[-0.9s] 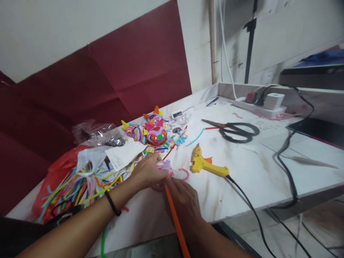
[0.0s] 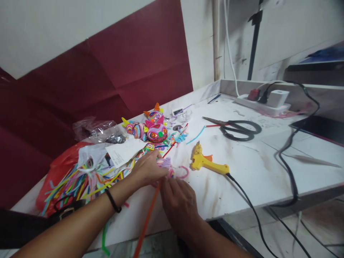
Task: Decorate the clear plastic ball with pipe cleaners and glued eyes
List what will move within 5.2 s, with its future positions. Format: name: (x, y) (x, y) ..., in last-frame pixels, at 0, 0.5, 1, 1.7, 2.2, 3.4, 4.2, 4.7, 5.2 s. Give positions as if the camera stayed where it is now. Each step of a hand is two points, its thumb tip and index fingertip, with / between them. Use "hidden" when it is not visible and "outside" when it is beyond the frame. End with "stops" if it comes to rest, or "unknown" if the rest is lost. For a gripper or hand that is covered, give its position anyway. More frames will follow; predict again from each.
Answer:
plastic ball decorated with pink and purple pipe cleaners: (165, 171) (166, 173) (165, 174) (165, 175) (164, 174) (161, 174) (160, 174) (159, 177) (160, 176)
long orange pipe cleaner: (147, 219) (135, 225) (140, 223) (140, 225) (139, 224) (150, 222) (153, 207) (159, 211) (166, 211)
left hand: (164, 170)/(160, 162) (165, 171)/(160, 163) (165, 171)/(161, 162) (166, 173)/(160, 162) (166, 179)/(161, 164) (165, 173)/(162, 165) (162, 172)/(162, 165) (159, 178)/(162, 168) (158, 179)/(160, 168)
right hand: (166, 184)/(161, 182) (168, 187)/(162, 180) (167, 188)/(163, 180) (169, 188)/(164, 179) (169, 189)/(164, 179) (172, 191)/(165, 183) (202, 190)/(196, 182) (196, 197)/(192, 192) (180, 200)/(176, 196)

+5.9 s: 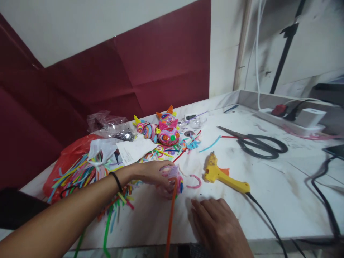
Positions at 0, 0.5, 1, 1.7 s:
long orange pipe cleaner: (171, 216) (170, 212) (171, 206) (172, 208)
right hand: (195, 209)/(190, 204) (215, 204)/(207, 199) (230, 179)/(222, 171) (224, 179)/(215, 170)

